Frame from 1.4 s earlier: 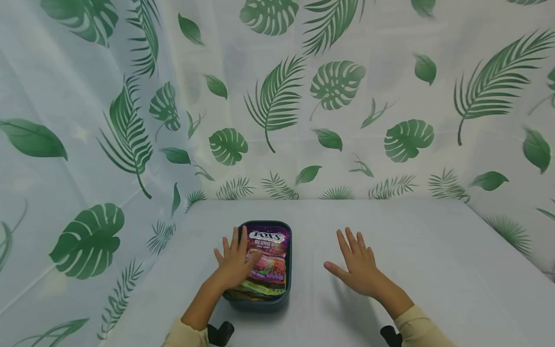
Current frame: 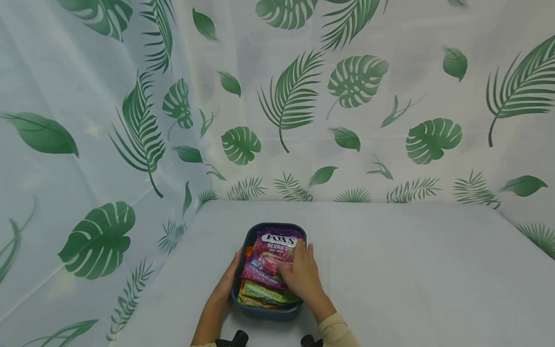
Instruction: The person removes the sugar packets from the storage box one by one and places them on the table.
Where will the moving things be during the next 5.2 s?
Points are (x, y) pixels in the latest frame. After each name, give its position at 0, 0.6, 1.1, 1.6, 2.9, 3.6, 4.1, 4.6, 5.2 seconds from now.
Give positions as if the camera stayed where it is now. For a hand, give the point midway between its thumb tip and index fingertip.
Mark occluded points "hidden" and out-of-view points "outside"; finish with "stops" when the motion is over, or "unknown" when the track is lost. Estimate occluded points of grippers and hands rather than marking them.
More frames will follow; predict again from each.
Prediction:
purple Fox's Berries candy packet: (273, 256) (272, 255) (260, 264) (261, 264) (275, 253) (329, 238) (344, 245) (342, 254) (340, 256)
right hand: (298, 250) (292, 257) (281, 266) (288, 257) (303, 250) (357, 235) (371, 241) (367, 249) (366, 253)

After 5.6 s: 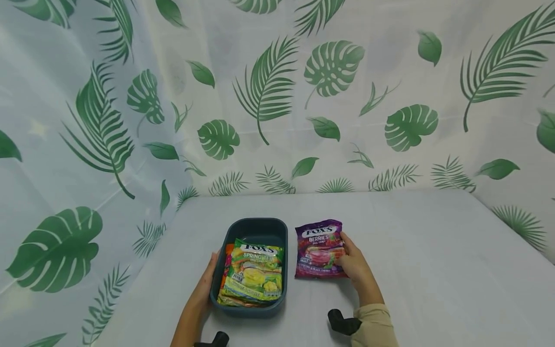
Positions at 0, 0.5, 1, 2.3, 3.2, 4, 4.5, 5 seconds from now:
purple Fox's Berries candy packet: (320, 250) (320, 252) (320, 253) (329, 257) stops
right hand: (348, 246) (351, 248) (350, 250) (288, 231) (280, 253) (272, 251) (264, 259) (269, 257)

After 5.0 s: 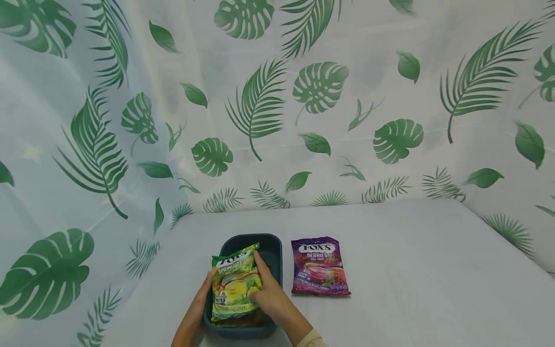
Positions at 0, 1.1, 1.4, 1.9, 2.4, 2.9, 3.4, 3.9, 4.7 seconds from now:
green Fox's Spring Tea candy packet: (235, 283) (277, 248) (298, 244) (335, 240) (367, 253) (378, 260) (380, 264) (382, 266) (384, 268)
right hand: (262, 271) (306, 240) (326, 238) (366, 234) (393, 246) (404, 251) (408, 255) (412, 257) (416, 261)

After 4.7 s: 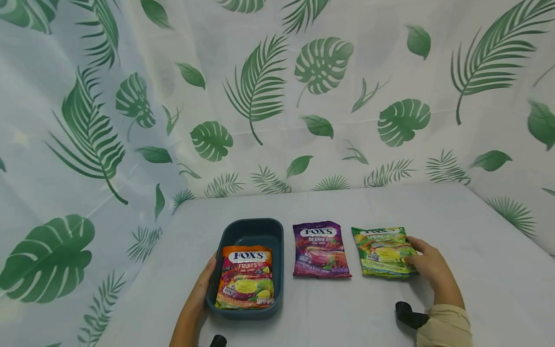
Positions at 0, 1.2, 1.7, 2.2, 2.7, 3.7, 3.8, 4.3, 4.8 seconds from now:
right hand: (416, 245) (348, 223) (282, 245) (269, 248) (264, 254) (268, 251) (267, 252) (263, 250) (258, 252)

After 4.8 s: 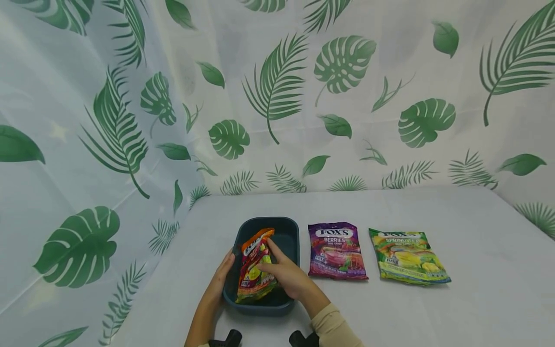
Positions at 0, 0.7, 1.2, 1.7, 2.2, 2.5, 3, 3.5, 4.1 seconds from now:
orange Fox's Fruits candy packet: (256, 266) (258, 265) (259, 264) (263, 256) (272, 248) (277, 245) (289, 237) (309, 229) (357, 220)
right hand: (273, 250) (277, 253) (281, 251) (288, 245) (298, 236) (303, 234) (315, 228) (335, 219) (385, 210)

